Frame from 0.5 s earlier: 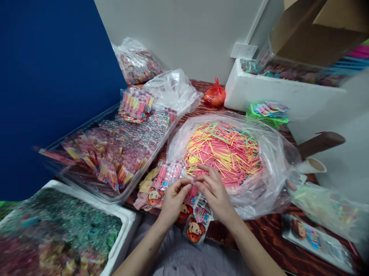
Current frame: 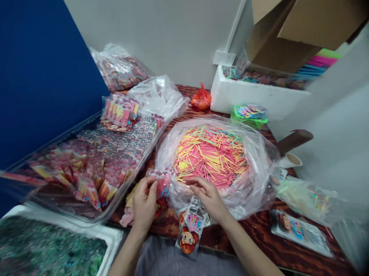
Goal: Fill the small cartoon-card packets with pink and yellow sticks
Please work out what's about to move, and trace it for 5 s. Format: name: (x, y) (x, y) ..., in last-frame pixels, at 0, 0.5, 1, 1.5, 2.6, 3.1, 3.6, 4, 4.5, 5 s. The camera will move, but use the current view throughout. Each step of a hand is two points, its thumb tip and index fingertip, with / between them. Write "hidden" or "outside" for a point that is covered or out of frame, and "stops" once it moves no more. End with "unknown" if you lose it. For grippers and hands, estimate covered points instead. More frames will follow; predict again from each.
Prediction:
cartoon-card packet: (161, 195) (161, 185) (162, 185) (155, 195) stops
cartoon-card packet: (190, 232) (190, 232) (190, 232) (190, 232) (190, 232) (190, 232) (190, 232) (192, 229) (192, 217) (185, 212)
bunch of pink and yellow sticks: hidden hidden hidden (218, 161) (220, 181) (222, 187) stops
left hand: (157, 183)/(158, 181) (169, 183)/(169, 173) (167, 183)/(167, 173) (188, 182)/(191, 175) (224, 188)/(222, 166) unknown
right hand: (193, 185)/(187, 181) (212, 155)/(209, 153) (212, 152)/(209, 153) (215, 163)/(216, 164) (215, 182)/(211, 181) (220, 188)/(216, 190) stops

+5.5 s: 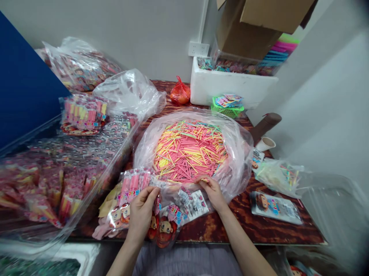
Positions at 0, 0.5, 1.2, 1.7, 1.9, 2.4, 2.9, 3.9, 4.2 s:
cartoon-card packet: (156, 213) (160, 215) (161, 219) (152, 219) (135, 203) (133, 197) (128, 197) (124, 207) (124, 207)
bunch of pink and yellow sticks: (204, 181) (210, 172) (165, 188) (153, 205) (136, 192) hidden hidden hidden hidden
left hand: (159, 189)/(159, 192) (161, 195)/(167, 194) (161, 197)/(167, 195) (151, 200)/(156, 197) (129, 193)/(131, 188) (126, 189)/(119, 177) (121, 195)/(117, 182) (197, 187)/(196, 165) (178, 196)/(179, 182)
right hand: (200, 181)/(197, 183) (203, 170)/(200, 171) (164, 186)/(165, 172) (158, 196)/(153, 196) (165, 182)/(161, 179) (183, 152)/(177, 150) (176, 150)/(172, 150) (185, 176)/(183, 174) (189, 169)/(187, 170)

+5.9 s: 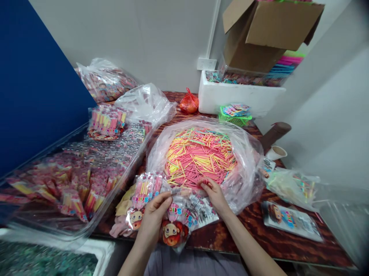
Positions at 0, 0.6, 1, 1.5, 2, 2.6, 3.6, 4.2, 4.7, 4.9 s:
cartoon-card packet: (172, 222) (169, 222) (168, 217) (170, 230) (165, 237) (165, 235) (169, 228) (176, 223) (169, 225) (163, 227)
bunch of pink sticks: (204, 182) (205, 184) (203, 183) (203, 183) (202, 183) (202, 184) (177, 190) (173, 197) (165, 210) (163, 219)
left hand: (173, 199)/(171, 195) (173, 201)/(170, 205) (170, 199)/(168, 196) (172, 200)/(171, 207) (169, 203)/(169, 212) (167, 203)/(168, 213) (170, 206)/(172, 207) (171, 208)/(172, 206) (166, 205)/(168, 201) (165, 206)/(166, 202)
right hand: (201, 184)/(199, 184) (201, 184)/(199, 184) (201, 184)/(199, 184) (200, 184)/(199, 184) (200, 184)/(198, 184) (200, 185)/(198, 185) (174, 186)/(172, 188) (172, 196)/(170, 196) (169, 202)/(165, 204) (167, 203)/(162, 202)

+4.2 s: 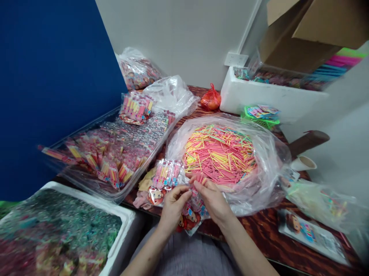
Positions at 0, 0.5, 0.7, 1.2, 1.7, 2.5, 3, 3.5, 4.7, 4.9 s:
cartoon-card packet: (193, 207) (189, 206) (183, 207) (169, 180) (167, 177) (158, 186) stops
bunch of pink sticks: (196, 182) (189, 192) (186, 199) hidden hidden hidden hidden hidden hidden hidden
bunch of pink sticks: hidden hidden hidden hidden hidden (216, 150) (214, 168) (216, 166) (216, 171) (217, 170)
left hand: (191, 192)/(192, 191) (188, 188)/(189, 186) (187, 189)/(186, 186) (164, 169)/(156, 158) (166, 172)/(162, 162) (195, 169)/(192, 157) (213, 157)/(215, 153) (218, 166)/(217, 153) (198, 195)/(200, 196) (197, 190)/(200, 192)
right hand: (197, 181)/(192, 181) (194, 185)/(189, 187) (192, 186)/(187, 184) (211, 158)/(205, 155) (204, 152)/(201, 152) (212, 153)/(213, 157) (214, 172)/(211, 174) (213, 167)/(213, 170) (214, 169)/(211, 171) (215, 169)/(212, 169)

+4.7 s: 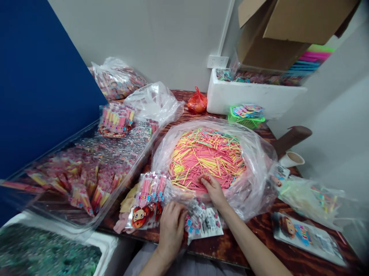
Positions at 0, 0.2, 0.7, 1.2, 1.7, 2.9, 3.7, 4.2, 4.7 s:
cartoon-card packet: (185, 226) (182, 226) (175, 214) (174, 216) (171, 221) (172, 216) (172, 219) (168, 221) (171, 222)
bunch of pink sticks: (204, 180) (204, 179) (205, 181) (203, 182) (203, 183) (204, 184) (205, 168) (198, 165) (197, 172)
left hand: (185, 210)/(187, 211) (183, 205)/(188, 207) (177, 197)/(180, 196) (176, 193)/(175, 198) (172, 192)/(170, 200) (176, 192)/(177, 188) (178, 195)/(182, 194) (175, 196)/(179, 195) (177, 198)/(181, 198)
right hand: (201, 179)/(199, 180) (202, 179)/(200, 178) (202, 181)/(201, 183) (201, 183)/(199, 184) (201, 184)/(199, 185) (200, 183)/(198, 183) (203, 167)/(202, 168) (197, 167)/(194, 168) (194, 165)/(194, 163)

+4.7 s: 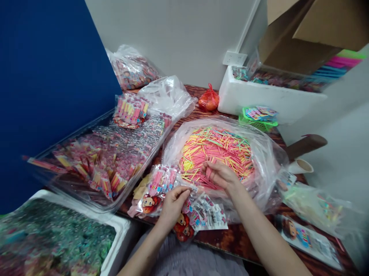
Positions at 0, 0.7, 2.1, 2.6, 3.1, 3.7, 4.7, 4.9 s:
cartoon-card packet: (184, 212) (184, 213) (168, 190) (168, 196) (151, 193) stops
cartoon-card packet: (191, 226) (191, 226) (191, 226) (191, 226) (191, 226) (191, 226) (194, 217) (194, 214)
bunch of pink sticks: (210, 169) (199, 183) (171, 177) hidden hidden hidden hidden hidden
bunch of pink and yellow sticks: hidden hidden hidden hidden hidden (211, 164) (214, 184) (214, 184)
left hand: (190, 191)/(193, 192) (191, 192)/(193, 193) (165, 176)/(164, 176) (163, 174)/(163, 173) (174, 191)/(176, 176) (188, 184)/(185, 165) (197, 201)/(197, 206) (198, 198)/(198, 205)
right hand: (208, 162)/(207, 160) (198, 179)/(194, 180) (205, 163)/(200, 162) (201, 161)/(199, 160) (203, 158)/(200, 159) (208, 167)/(207, 167) (213, 185)/(209, 186) (213, 186)/(208, 185)

